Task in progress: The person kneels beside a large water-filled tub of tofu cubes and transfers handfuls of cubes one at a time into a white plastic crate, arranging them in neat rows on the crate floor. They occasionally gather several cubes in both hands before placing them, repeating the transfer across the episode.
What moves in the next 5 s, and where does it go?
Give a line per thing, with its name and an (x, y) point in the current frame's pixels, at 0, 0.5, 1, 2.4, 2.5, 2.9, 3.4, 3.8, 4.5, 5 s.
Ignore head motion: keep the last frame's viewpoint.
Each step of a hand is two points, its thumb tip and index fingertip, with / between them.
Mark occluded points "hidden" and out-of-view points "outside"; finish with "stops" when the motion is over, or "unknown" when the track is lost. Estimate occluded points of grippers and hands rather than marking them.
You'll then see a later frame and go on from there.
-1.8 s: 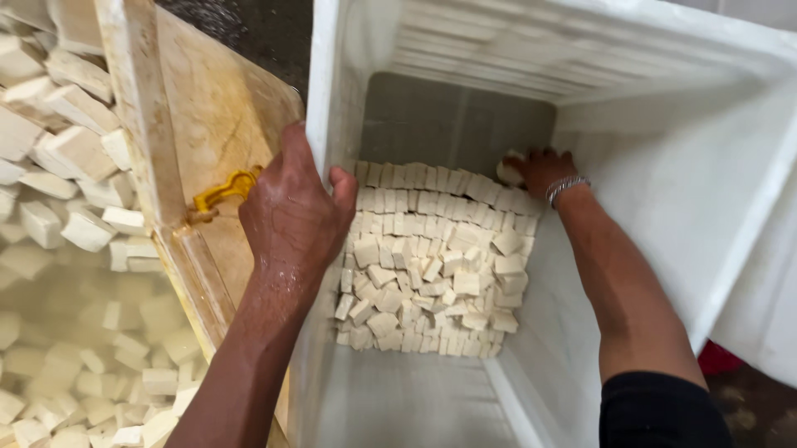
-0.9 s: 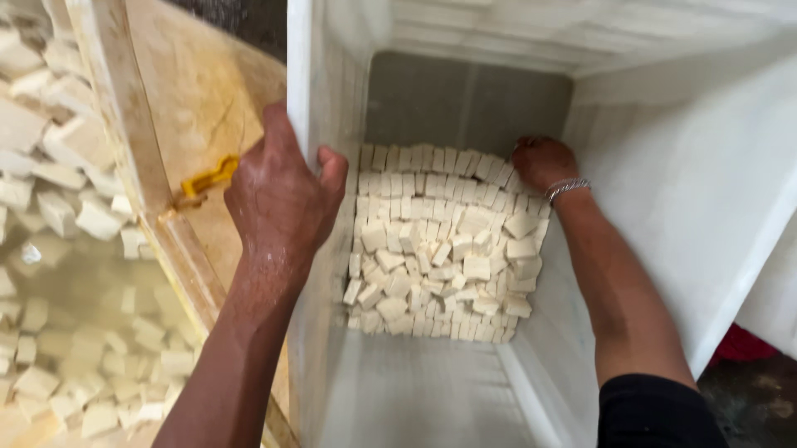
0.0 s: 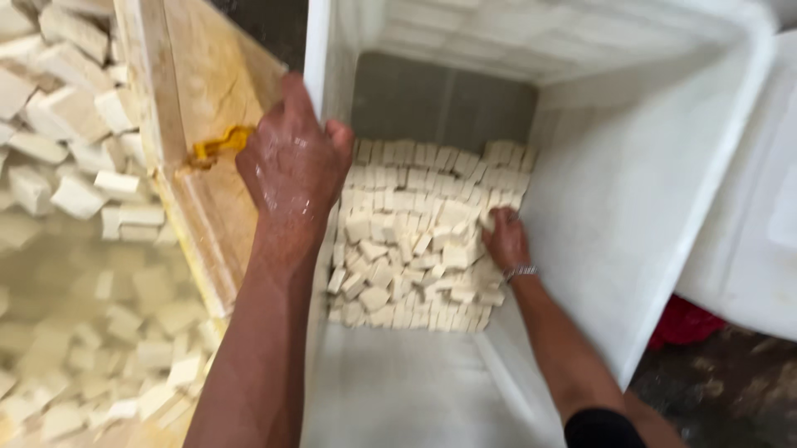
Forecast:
handful of white tofu cubes: hidden (452, 259) (452, 252) (399, 215) (403, 212) (389, 214) (422, 196) (459, 124) (445, 135) (465, 143)
left hand: (327, 124)/(292, 86) (328, 123)/(294, 87) (328, 122)/(298, 91) (337, 123)/(309, 93) (338, 122)/(310, 92) (338, 124)/(315, 100) (335, 122)/(309, 100) (332, 132)/(308, 100) (328, 133)/(301, 94) (330, 125)/(301, 97)
right hand: (482, 230)/(491, 208) (442, 258)/(460, 245) (442, 262)/(459, 243) (386, 212)/(429, 204) (388, 213)/(432, 204) (367, 216)/(422, 206) (403, 200)/(440, 182) (476, 144)/(457, 115) (435, 141)/(446, 130) (443, 203)/(441, 193)

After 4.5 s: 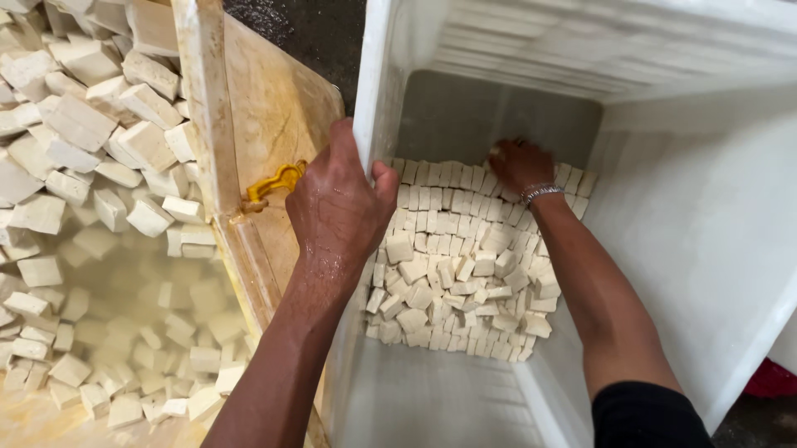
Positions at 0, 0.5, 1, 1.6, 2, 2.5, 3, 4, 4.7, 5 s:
handful of white tofu cubes: (497, 157) (517, 168) stops
handful of white tofu cubes: hidden hidden (475, 311) (470, 298) (471, 293) (487, 287) (513, 275) (472, 265) (520, 174) (444, 140)
right hand: (485, 160)/(497, 149) (490, 225)/(489, 214) (481, 315)/(477, 298) (456, 283)/(482, 271) (453, 271)/(476, 273) (469, 269)/(489, 266) (492, 264)/(519, 252) (467, 266)/(490, 239) (510, 183)/(538, 152) (466, 152)/(454, 122)

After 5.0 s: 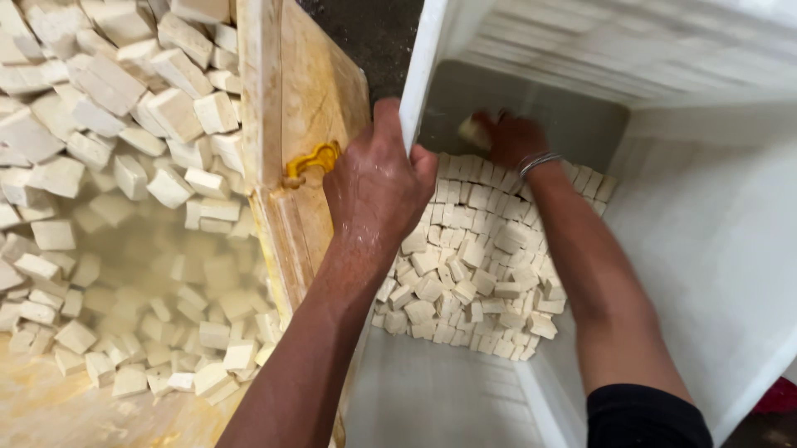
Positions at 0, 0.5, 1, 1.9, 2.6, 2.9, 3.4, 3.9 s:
handful of white tofu cubes: (474, 131) (458, 154) (483, 152) stops
handful of white tofu cubes: hidden hidden (556, 273) (557, 282) (532, 278) (526, 252) (512, 232) (496, 173)
right hand: (487, 146)/(477, 115) (446, 161)/(459, 138) (549, 276)/(570, 261) (539, 284)/(561, 268) (521, 285)/(542, 259) (519, 259)/(534, 234) (500, 246)/(515, 212) (482, 190)/(507, 152)

